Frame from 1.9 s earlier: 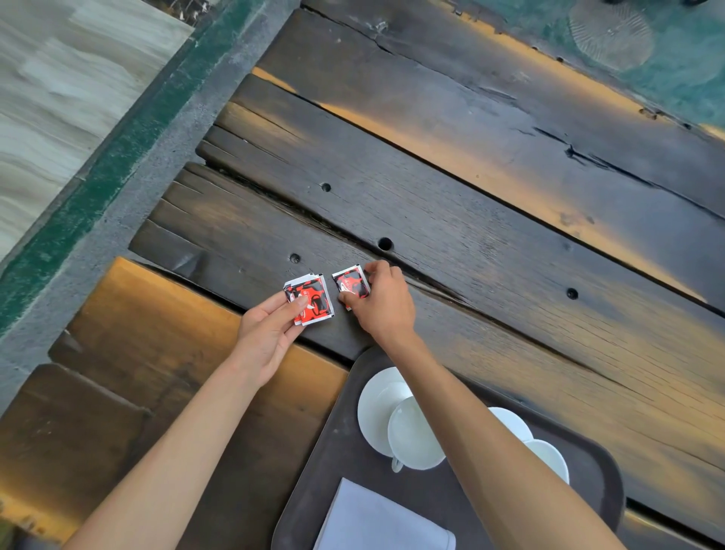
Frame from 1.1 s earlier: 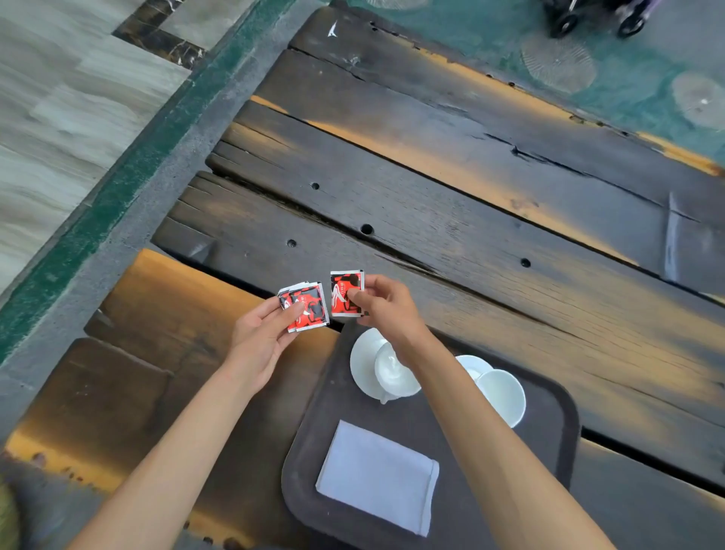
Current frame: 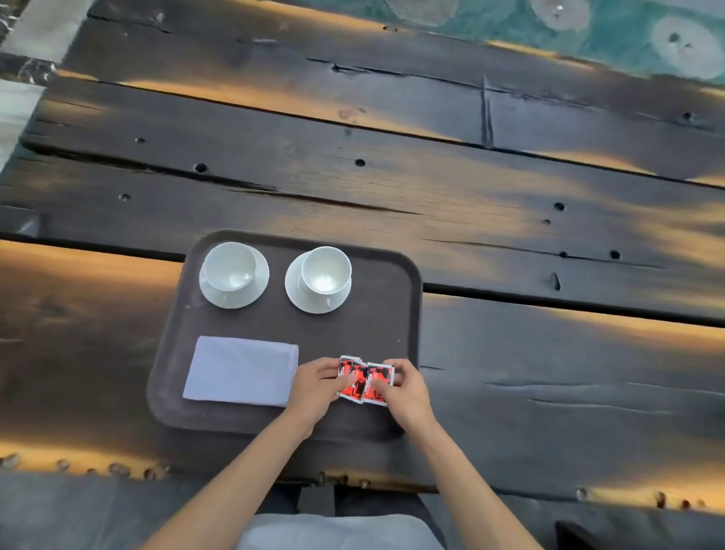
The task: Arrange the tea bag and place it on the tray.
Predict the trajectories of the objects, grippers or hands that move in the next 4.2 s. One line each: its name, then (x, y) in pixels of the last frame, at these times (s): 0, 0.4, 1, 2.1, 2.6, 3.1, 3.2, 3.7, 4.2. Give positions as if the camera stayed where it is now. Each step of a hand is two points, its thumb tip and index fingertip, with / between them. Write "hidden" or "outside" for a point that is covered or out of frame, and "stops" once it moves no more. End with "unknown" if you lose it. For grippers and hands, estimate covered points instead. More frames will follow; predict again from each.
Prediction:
white cup and saucer: (321, 278) (321, 278) (321, 278) (361, 289) (374, 289) stops
left hand: (355, 380)/(351, 368) (356, 378)/(343, 368) (286, 307)/(286, 303) (327, 301)/(320, 287) (356, 300)/(349, 272) (365, 301)/(357, 266) (364, 301)/(357, 266) (314, 294)/(313, 257) (182, 279)/(188, 274)
right hand: (375, 383)/(382, 369) (376, 381)/(389, 372) (375, 328)/(371, 328) (389, 304)/(385, 305) (386, 306)/(399, 280) (374, 304)/(389, 276) (373, 304)/(388, 277) (398, 300)/(399, 277) (290, 281)/(285, 279)

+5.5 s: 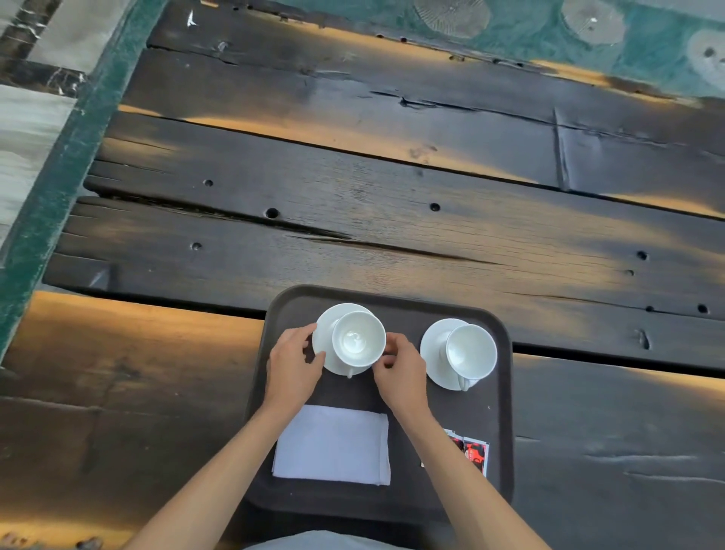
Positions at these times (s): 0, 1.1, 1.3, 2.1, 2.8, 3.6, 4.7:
stack of red tea bags: (464, 452) (464, 452) (464, 452) (464, 452) (464, 452) (452, 459) (447, 451)
left hand: (321, 354)/(318, 326) (288, 415)/(292, 401) (283, 413)/(292, 401) (318, 447)/(304, 400) (368, 457)/(356, 419) (441, 458)/(438, 435) (444, 471)/(448, 435)
right hand: (378, 358)/(379, 340) (381, 428)/(383, 411) (382, 428)/(385, 412) (348, 448)/(366, 404) (415, 453)/(416, 419) (455, 487)/(449, 443) (450, 473)/(446, 445)

